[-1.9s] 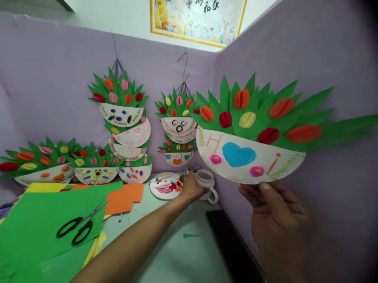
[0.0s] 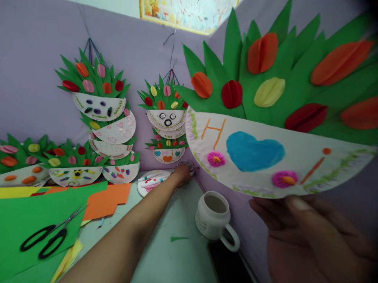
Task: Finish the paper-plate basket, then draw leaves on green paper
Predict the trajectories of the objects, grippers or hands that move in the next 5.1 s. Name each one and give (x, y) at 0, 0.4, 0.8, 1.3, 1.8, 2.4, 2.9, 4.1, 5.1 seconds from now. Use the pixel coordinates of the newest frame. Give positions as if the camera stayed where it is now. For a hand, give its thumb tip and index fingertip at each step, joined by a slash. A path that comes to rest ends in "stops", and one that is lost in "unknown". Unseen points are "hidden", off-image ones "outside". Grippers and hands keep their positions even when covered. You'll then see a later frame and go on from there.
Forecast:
paper-plate flower basket with blue heart and Hi: (272, 126) (271, 125) (272, 123) (271, 126) (261, 123) (242, 130) (201, 146) (163, 173) (166, 181)
pink thread snips: hidden hidden hidden hidden (168, 196) (163, 230) (165, 239) stops
right hand: (280, 198)/(289, 196) (277, 197)/(285, 194) (289, 196)/(293, 196) (283, 198)/(292, 196) (280, 195)/(285, 188) (265, 196)/(272, 194) (217, 190)/(222, 188) (179, 203)/(183, 200) (191, 199)/(196, 196)

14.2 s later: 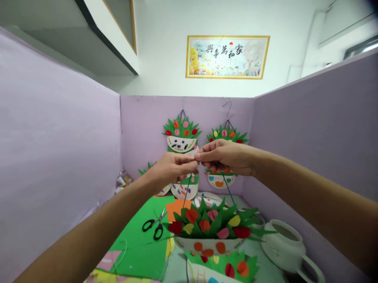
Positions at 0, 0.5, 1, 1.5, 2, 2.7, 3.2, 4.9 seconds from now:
paper-plate flower basket with orange dots: (210, 233) (216, 204) (206, 202) (224, 204) (219, 201) (225, 204) (211, 190) (213, 192)
left hand: (196, 166)/(196, 170) (201, 148)/(203, 152) (220, 151)/(222, 151) (217, 147)/(217, 151) (234, 165)/(236, 167) (214, 168)/(212, 175) (208, 156)/(210, 161) (217, 164)/(219, 166)
right hand: (194, 157)/(205, 162) (214, 161)/(219, 165) (210, 161)/(210, 167) (212, 162)/(214, 164) (214, 166)/(216, 174) (224, 178)/(224, 176) (223, 156)/(216, 158) (220, 165)/(220, 166)

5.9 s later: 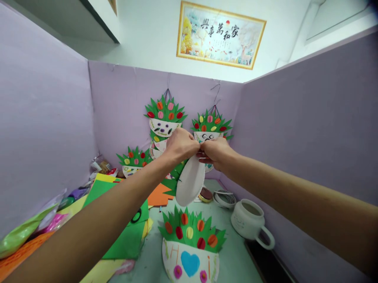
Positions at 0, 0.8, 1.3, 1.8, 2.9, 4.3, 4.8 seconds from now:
paper-plate flower basket with orange dots: (187, 181) (187, 182) (195, 177) (194, 175) (207, 184) (198, 179) (191, 184)
right hand: (197, 147)/(198, 144) (200, 147)/(206, 146) (202, 143)/(207, 142) (202, 142)/(207, 144) (211, 158)/(199, 150) (190, 135)/(195, 143) (188, 145)/(196, 150)

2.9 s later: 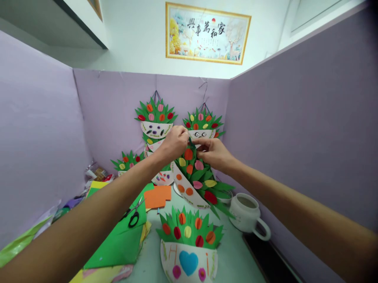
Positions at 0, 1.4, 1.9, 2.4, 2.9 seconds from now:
paper-plate flower basket with orange dots: (196, 182) (188, 177) (181, 183) (183, 184) (181, 180)
left hand: (186, 133)/(187, 140) (181, 144)/(179, 145) (183, 139)/(182, 139) (179, 129)/(172, 137) (179, 124)/(174, 132)
right hand: (199, 156)/(188, 149) (176, 135)/(182, 142) (175, 145)/(183, 149) (174, 151)/(188, 154) (176, 150)/(185, 155)

